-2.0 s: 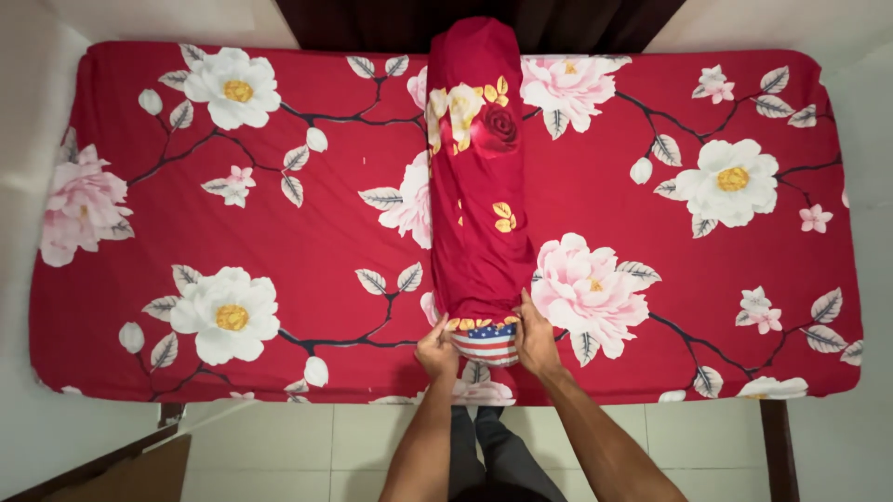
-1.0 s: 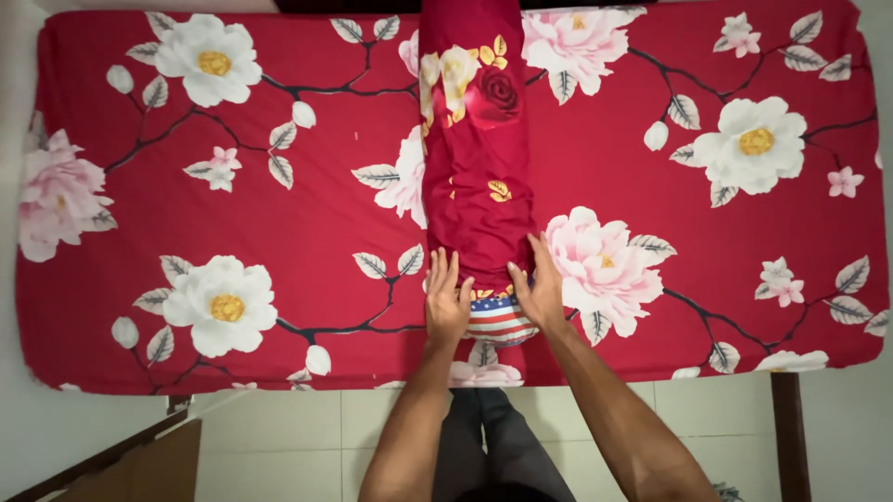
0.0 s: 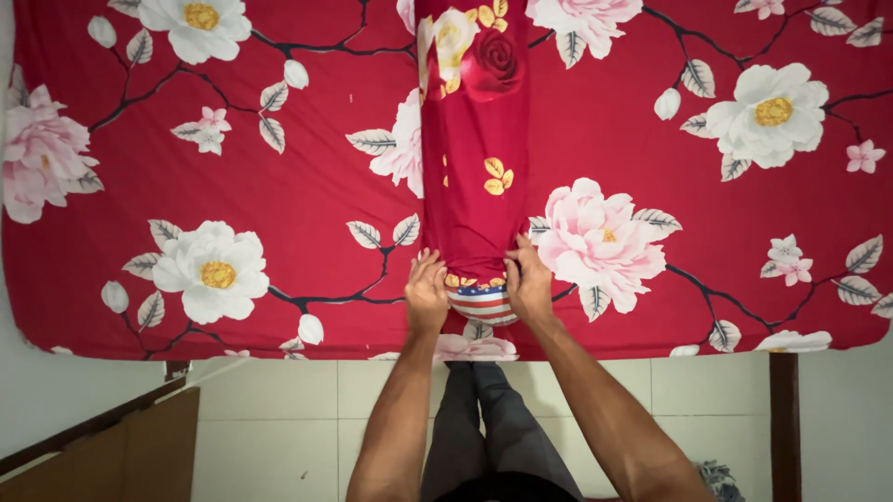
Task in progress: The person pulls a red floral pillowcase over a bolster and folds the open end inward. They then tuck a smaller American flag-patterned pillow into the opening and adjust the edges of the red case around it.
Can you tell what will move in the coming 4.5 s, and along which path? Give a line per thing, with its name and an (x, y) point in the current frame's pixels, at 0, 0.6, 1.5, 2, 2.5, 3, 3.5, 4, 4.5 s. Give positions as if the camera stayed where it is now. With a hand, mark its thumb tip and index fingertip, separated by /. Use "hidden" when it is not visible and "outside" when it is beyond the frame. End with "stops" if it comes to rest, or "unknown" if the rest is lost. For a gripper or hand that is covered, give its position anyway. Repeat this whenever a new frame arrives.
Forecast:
red floral bolster pillowcase: (474, 132) (469, 114) (447, 115) (433, 114) (434, 119) (434, 126) (438, 130) (447, 127) (429, 127)
American flag-patterned bolster pillow: (481, 303) (494, 282) (461, 274) (444, 273) (449, 274) (462, 294) (463, 304) (461, 309) (450, 303)
left hand: (439, 267)/(443, 262) (467, 262)/(451, 229) (419, 253)/(409, 231) (425, 236)/(413, 219) (426, 236)/(427, 231) (440, 260)/(444, 258) (445, 275)/(449, 275) (443, 283)/(441, 278) (433, 269)/(418, 276)
right hand: (510, 259)/(511, 253) (476, 251)/(476, 241) (456, 208)/(464, 180) (443, 218)/(442, 198) (457, 232)/(455, 218) (471, 254)/(471, 242) (480, 270)/(477, 260) (470, 279)/(470, 261) (463, 238)/(471, 222)

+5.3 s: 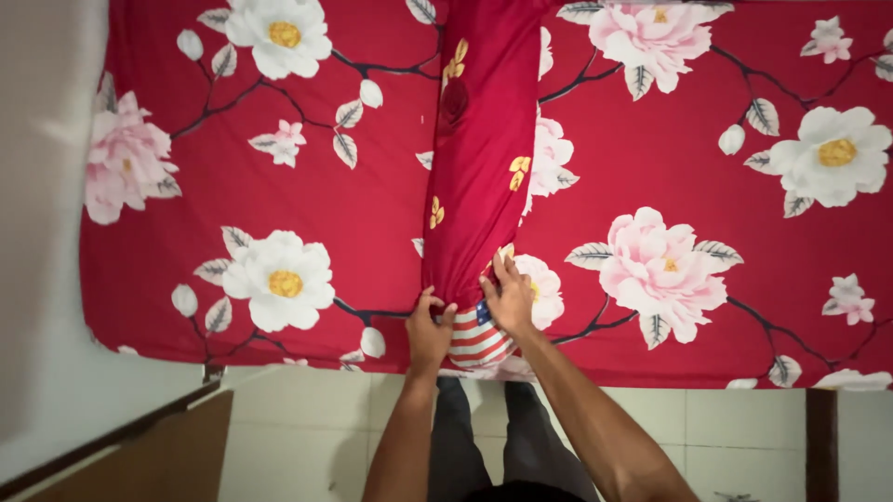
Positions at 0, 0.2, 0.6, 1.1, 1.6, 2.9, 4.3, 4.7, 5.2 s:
red floral bolster pillowcase: (481, 146) (466, 143) (429, 138) (432, 139) (434, 156) (431, 168) (431, 175) (428, 177) (430, 182)
American flag-patterned bolster pillow: (477, 337) (458, 341) (445, 342) (457, 324) (453, 323) (444, 318) (444, 314) (444, 316) (446, 324)
left hand: (454, 306)/(439, 303) (436, 306)/(420, 297) (422, 301)/(420, 265) (447, 271)/(440, 250) (435, 280)/(434, 264) (412, 283)/(411, 271) (419, 279)/(416, 275) (420, 288)/(419, 284) (423, 298)/(421, 293)
right hand: (481, 280)/(496, 254) (460, 286)/(474, 256) (443, 280)/(454, 255) (458, 255)/(466, 233) (463, 265)/(465, 260) (467, 276)/(470, 264) (460, 270)/(461, 263) (465, 280)/(467, 275) (470, 296)/(472, 293)

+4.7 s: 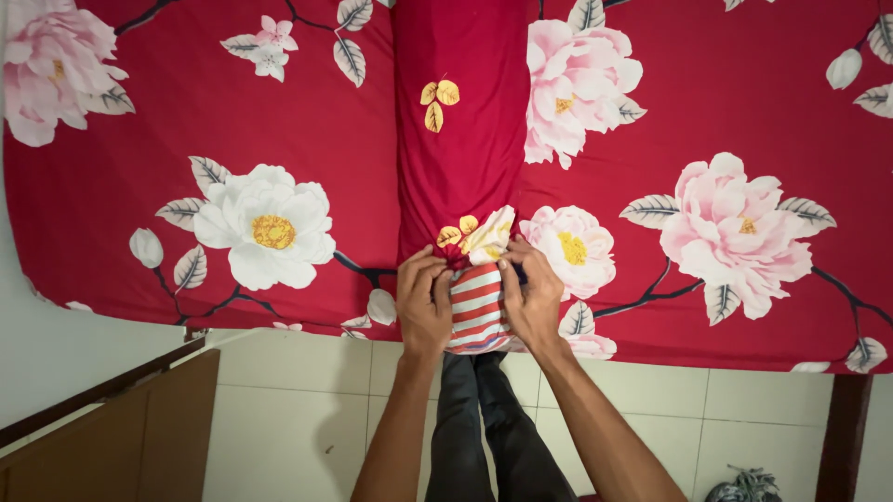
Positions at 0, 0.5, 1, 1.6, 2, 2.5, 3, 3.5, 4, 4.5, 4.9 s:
red floral bolster pillowcase: (462, 119) (464, 126) (470, 134) (462, 140) (464, 145) (456, 151) (456, 151) (456, 149) (457, 147) (464, 147) (455, 152)
American flag-patterned bolster pillow: (476, 308) (479, 318) (486, 328) (452, 320) (454, 319) (452, 321) (451, 316) (462, 309) stops
left hand: (446, 270)/(444, 265) (449, 283)/(447, 277) (460, 295)/(452, 278) (417, 283)/(414, 266) (416, 282)/(419, 276) (412, 282)/(406, 273) (424, 270)/(416, 262) (440, 264)/(430, 252) (444, 255)/(442, 245) (459, 242)/(454, 227) (453, 258)/(448, 253)
right hand: (504, 262)/(506, 255) (510, 283)/(512, 278) (520, 296)/(524, 286) (476, 289)/(476, 269) (485, 286)/(483, 281) (484, 288)/(487, 281) (474, 277)/(473, 263) (488, 257)/(487, 247) (500, 244)/(485, 231) (486, 248)/(490, 222) (491, 257)/(491, 252)

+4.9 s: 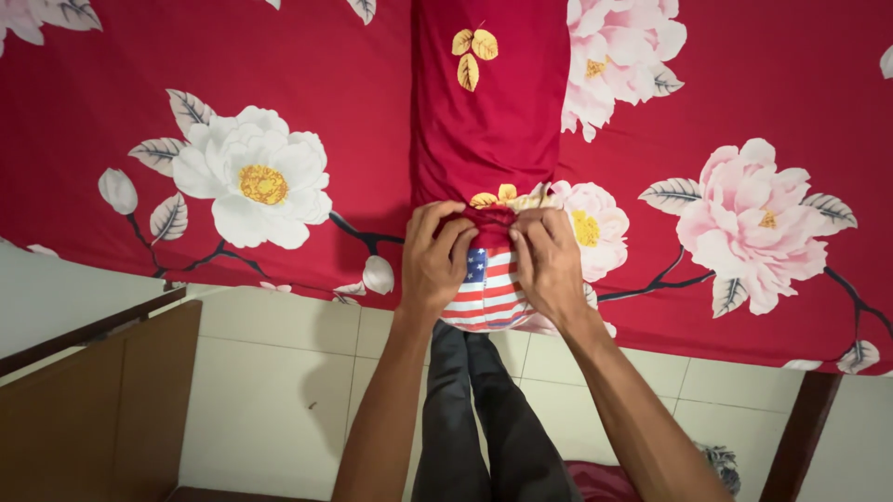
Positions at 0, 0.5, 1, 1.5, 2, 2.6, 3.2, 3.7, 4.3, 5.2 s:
red floral bolster pillowcase: (488, 106) (491, 116) (489, 123) (493, 127) (496, 120) (498, 121) (492, 91) (491, 73) (495, 96) (512, 64)
American flag-patterned bolster pillow: (486, 289) (488, 295) (481, 307) (478, 314) (500, 300) (513, 301) (488, 301) (478, 308) (497, 313) (467, 293)
left hand: (473, 229)/(468, 223) (471, 247)/(466, 244) (468, 269)/(463, 266) (475, 278)/(464, 278) (466, 282)/(456, 272) (516, 253)/(518, 244) (517, 266)/(519, 260) (517, 276)/(516, 276) (489, 288)/(486, 263) (430, 239)/(431, 225)
right hand: (516, 231)/(517, 227) (513, 249)/(512, 238) (496, 281)/(503, 273) (489, 289)/(498, 282) (544, 254)/(548, 234) (521, 260)/(520, 229) (533, 268)/(529, 255) (531, 277)/(526, 268) (549, 270)/(548, 259) (472, 275)/(487, 248)

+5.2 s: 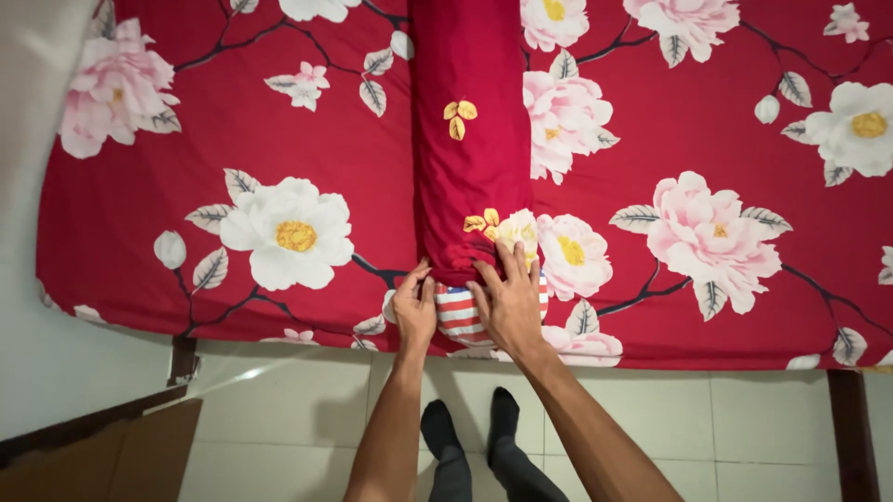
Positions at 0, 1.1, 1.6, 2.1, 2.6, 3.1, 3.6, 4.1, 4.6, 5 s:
red floral bolster pillowcase: (472, 137) (513, 151) (527, 162) (558, 158) (552, 166) (553, 169) (559, 177) (558, 188) (550, 190) (549, 191)
American flag-patterned bolster pillow: (467, 312) (535, 326) (549, 335) (553, 320) (550, 322) (554, 322) (564, 334) (572, 343) (526, 336) (548, 333)
left hand: (430, 279)/(430, 268) (509, 295)/(504, 291) (537, 308)/(533, 308) (572, 298)/(571, 284) (532, 278)/(530, 261) (533, 282)/(531, 280) (543, 295)/(540, 299) (556, 315)/(550, 311) (498, 291)/(497, 268) (515, 289)/(516, 281)
right hand: (469, 286)/(477, 263) (569, 291)/(564, 290) (582, 306)/(576, 302) (577, 311)/(585, 281) (567, 292)/(569, 270) (579, 293)/(574, 281) (589, 300)/(587, 293) (600, 314)/(596, 302) (534, 319)/(542, 283) (575, 306)/(574, 299)

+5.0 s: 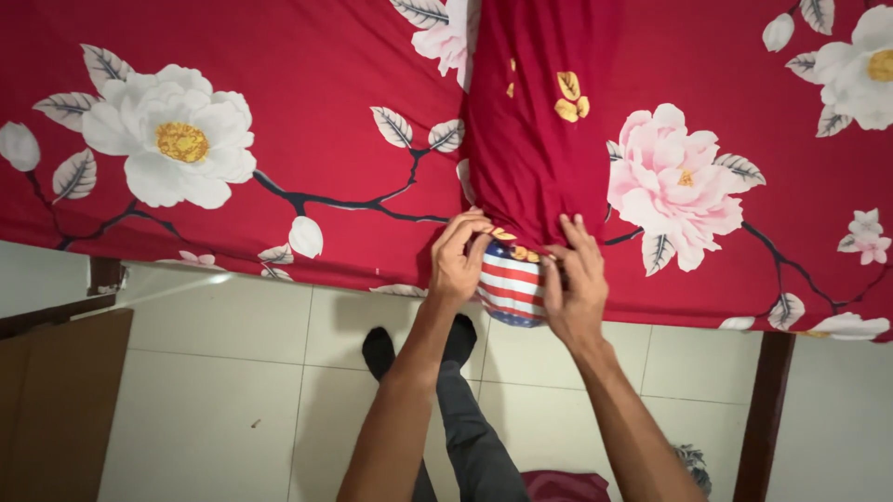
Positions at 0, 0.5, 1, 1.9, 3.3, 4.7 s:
red floral bolster pillowcase: (540, 114) (549, 125) (546, 129) (567, 89) outside outside
American flag-patterned bolster pillow: (512, 287) (530, 297) (514, 304) (523, 322) (699, 198) outside
left hand: (484, 232)/(485, 224) (504, 248)/(501, 248) (497, 266)/(495, 266) (504, 288)/(502, 288) (621, 73)/(609, 72) outside
right hand: (548, 260)/(548, 252) (572, 264)/(569, 261) (534, 281)/(544, 247) (551, 309)/(553, 288) (874, 122)/(782, 103) outside

